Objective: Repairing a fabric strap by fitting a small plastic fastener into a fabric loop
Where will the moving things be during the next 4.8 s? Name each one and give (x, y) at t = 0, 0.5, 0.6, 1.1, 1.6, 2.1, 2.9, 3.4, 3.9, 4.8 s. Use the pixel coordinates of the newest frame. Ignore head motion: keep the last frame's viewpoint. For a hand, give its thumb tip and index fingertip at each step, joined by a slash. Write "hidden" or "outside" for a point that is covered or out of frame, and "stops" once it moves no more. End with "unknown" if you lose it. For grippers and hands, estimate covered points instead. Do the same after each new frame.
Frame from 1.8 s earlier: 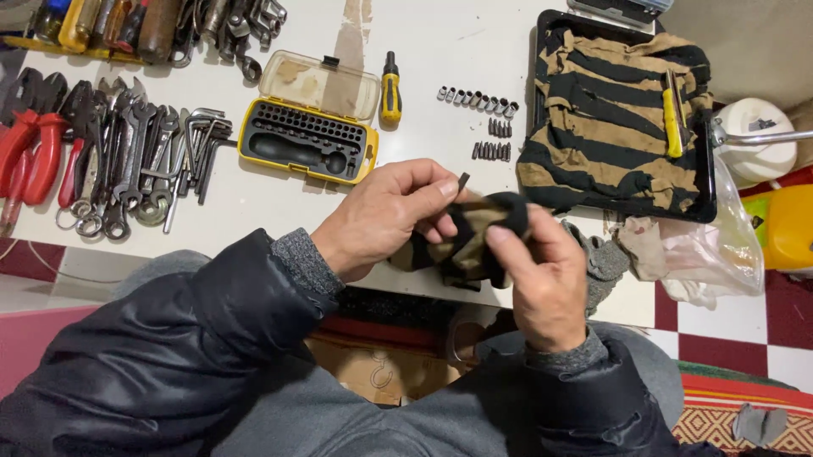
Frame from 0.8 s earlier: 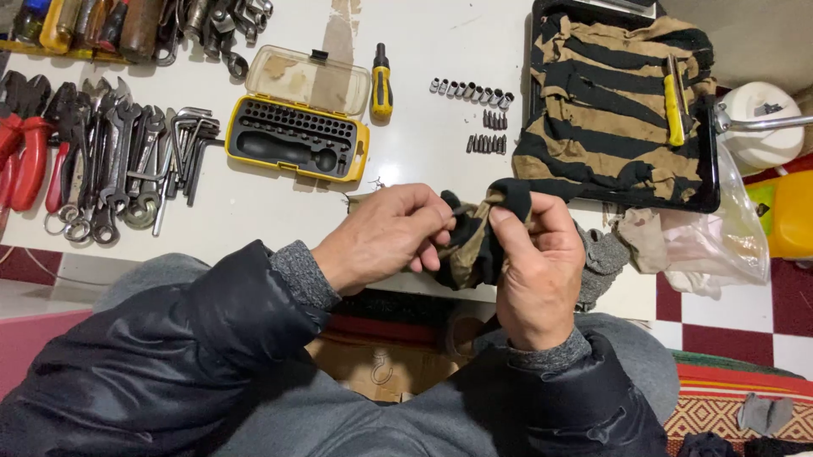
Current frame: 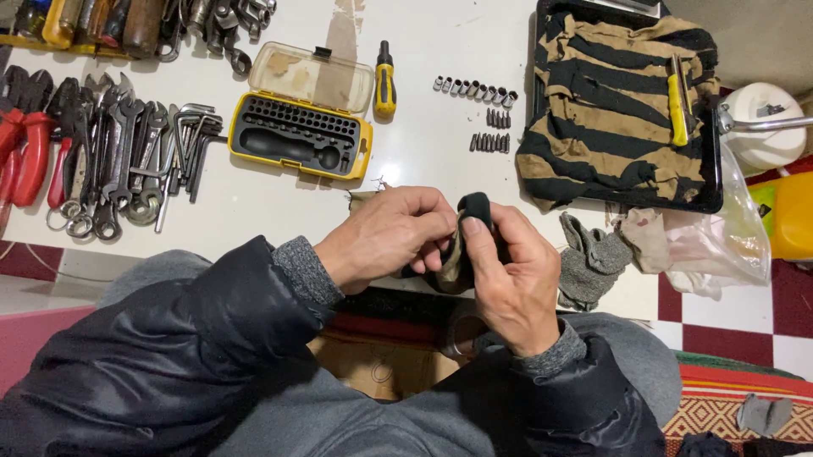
black and tan striped rag: (462, 244) (464, 242) (463, 241) (467, 257) (461, 254) (457, 250) (451, 261) stops
left hand: (455, 221)/(453, 239) (451, 220)/(456, 235) (448, 220)/(458, 233) (456, 213)/(454, 232) (451, 224)/(450, 245) (451, 214)/(449, 230) (448, 225)/(444, 241) (444, 215)/(438, 238) (456, 221)/(451, 233) (447, 215)/(439, 229)
right hand: (474, 218)/(466, 212) (478, 218)/(492, 189) (483, 215)/(488, 200) (492, 211)/(482, 216) (482, 224)/(466, 225) (479, 219)/(480, 200) (468, 245)/(462, 236) (464, 237)/(461, 229) (468, 236)/(467, 224) (463, 236)/(460, 228)

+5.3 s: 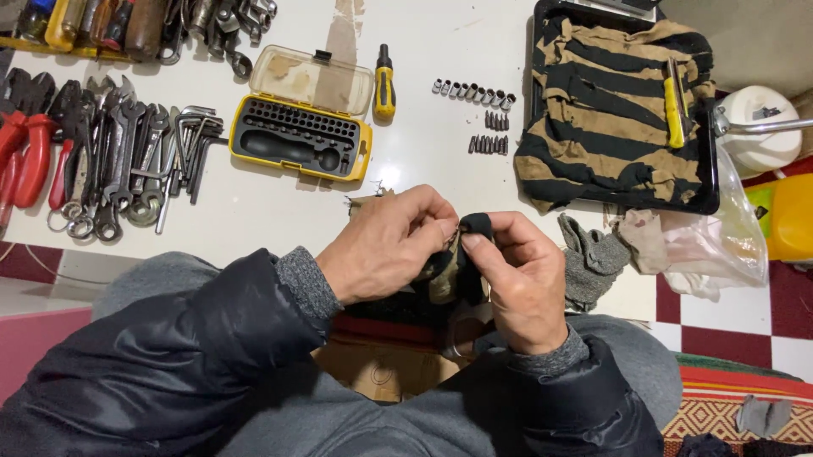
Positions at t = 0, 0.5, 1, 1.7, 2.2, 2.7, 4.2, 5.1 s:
left hand: (450, 224)/(451, 224) (439, 210)/(436, 235) (443, 218)/(440, 244) (442, 230)/(446, 249) (447, 224)/(446, 238) (448, 219)/(448, 233) (450, 226)/(447, 254) (457, 224)/(455, 240)
right hand: (469, 239)/(466, 225) (475, 227)/(474, 212) (464, 236)/(462, 228) (465, 239)/(458, 233) (478, 229)/(471, 224) (480, 226)/(466, 218) (474, 236)/(465, 225) (476, 235)/(471, 225)

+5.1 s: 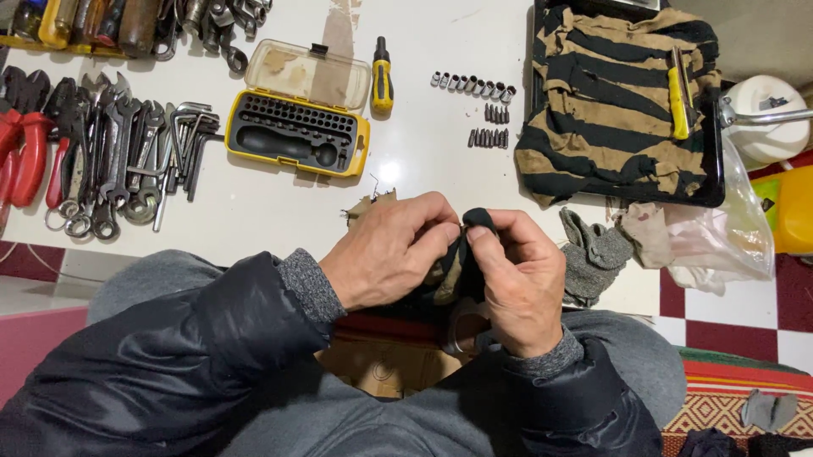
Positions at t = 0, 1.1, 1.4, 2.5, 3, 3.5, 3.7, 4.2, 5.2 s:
left hand: (455, 219)/(453, 235) (459, 227)/(459, 229) (445, 204)/(447, 206) (455, 225)/(458, 222) (451, 230)/(452, 216) (449, 230)/(450, 216) (451, 231)/(452, 218) (444, 224)/(449, 230) (452, 225)/(457, 248)
right hand: (475, 230)/(469, 221) (475, 221)/(479, 216) (478, 219)/(483, 213) (503, 219)/(507, 214) (467, 227)/(467, 213) (473, 226)/(468, 213) (473, 230)/(467, 218) (465, 233)/(463, 219) (471, 228)/(474, 238)

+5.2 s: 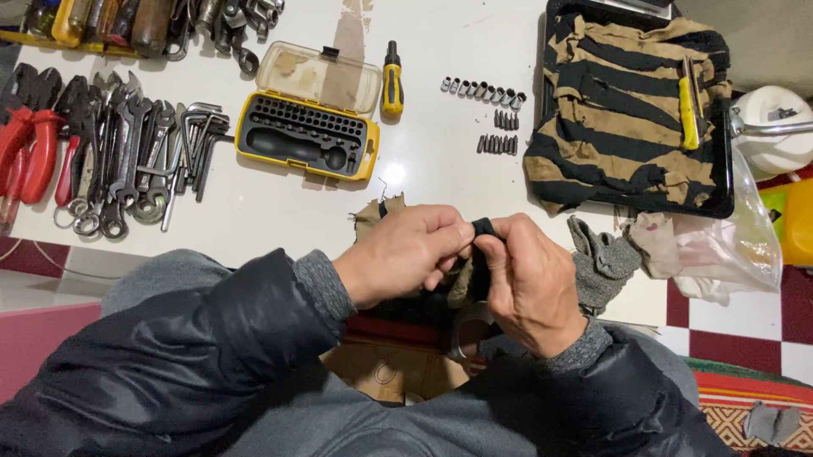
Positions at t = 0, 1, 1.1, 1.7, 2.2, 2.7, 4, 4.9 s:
black and tan striped rag: (457, 273) (460, 265) (461, 265) (470, 272) (459, 264) (454, 265) (467, 256) (463, 262)
left hand: (463, 233)/(467, 256) (457, 226)/(455, 241) (462, 221)/(459, 236) (469, 229)/(456, 238) (463, 229)/(442, 257) (455, 221)/(451, 248) (461, 216)/(459, 231) (464, 228)/(463, 254)
right hand: (483, 237)/(485, 246) (478, 238)/(471, 226) (480, 241)/(474, 223) (479, 244)/(481, 236) (484, 249)/(475, 250) (478, 245)/(472, 236) (490, 220)/(490, 204) (484, 233)/(481, 218)

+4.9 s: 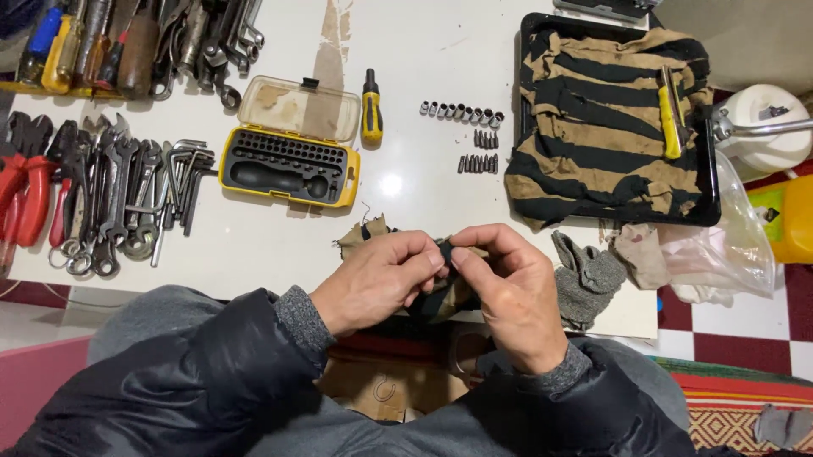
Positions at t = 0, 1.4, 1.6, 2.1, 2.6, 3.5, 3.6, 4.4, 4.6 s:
black and tan striped rag: (438, 289) (404, 277) (397, 274) (439, 260) (448, 256) (449, 258) (454, 258) (424, 254) (408, 255)
small metal screwdriver bit: hidden (438, 151) (447, 146) hidden hidden (478, 136) stops
left hand: (439, 255)/(439, 281) (443, 159)/(440, 160) (451, 153)/(451, 157) (452, 155)/(463, 155) (461, 129)/(467, 144) (473, 141)/(471, 143) (468, 151)/(464, 149) (377, 91)/(376, 118) (305, 103)/(301, 126)
right hand: (458, 260)/(454, 245) (435, 282)/(422, 281) (426, 287)/(420, 289) (426, 294)/(419, 298) (427, 306)/(426, 319) (413, 303)/(410, 302) (418, 301)/(415, 306) (433, 298)/(420, 299) (442, 294)/(421, 285)

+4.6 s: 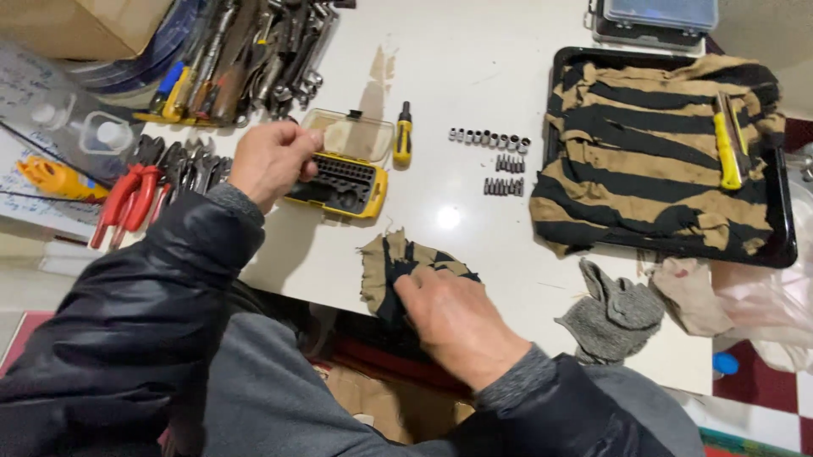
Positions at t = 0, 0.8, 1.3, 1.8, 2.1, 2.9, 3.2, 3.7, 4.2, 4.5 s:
black and tan striped rag: (404, 272) (405, 290) (393, 289) (392, 289) (391, 291) (400, 290) (393, 263) (394, 262) (397, 265) (412, 259)
small metal screwdriver bit: hidden hidden hidden hidden hidden (325, 163) (346, 170) (396, 215) (406, 218) (412, 219)
left hand: (318, 136)/(315, 155) (296, 166)/(297, 159) (311, 171)/(299, 165) (299, 166)/(298, 167) (301, 159)/(296, 167) (319, 161)/(319, 159) (338, 168)/(340, 165) (391, 211)/(397, 210) (400, 224)/(408, 224) (400, 220)/(414, 218)
right hand: (437, 311)/(415, 301) (451, 318)/(439, 291) (427, 303)/(428, 292) (425, 303)/(425, 292) (424, 301)/(425, 293) (443, 278)/(441, 273) (428, 220)/(419, 213) (420, 215)/(414, 209) (408, 230)/(405, 223) (434, 216)/(427, 204)

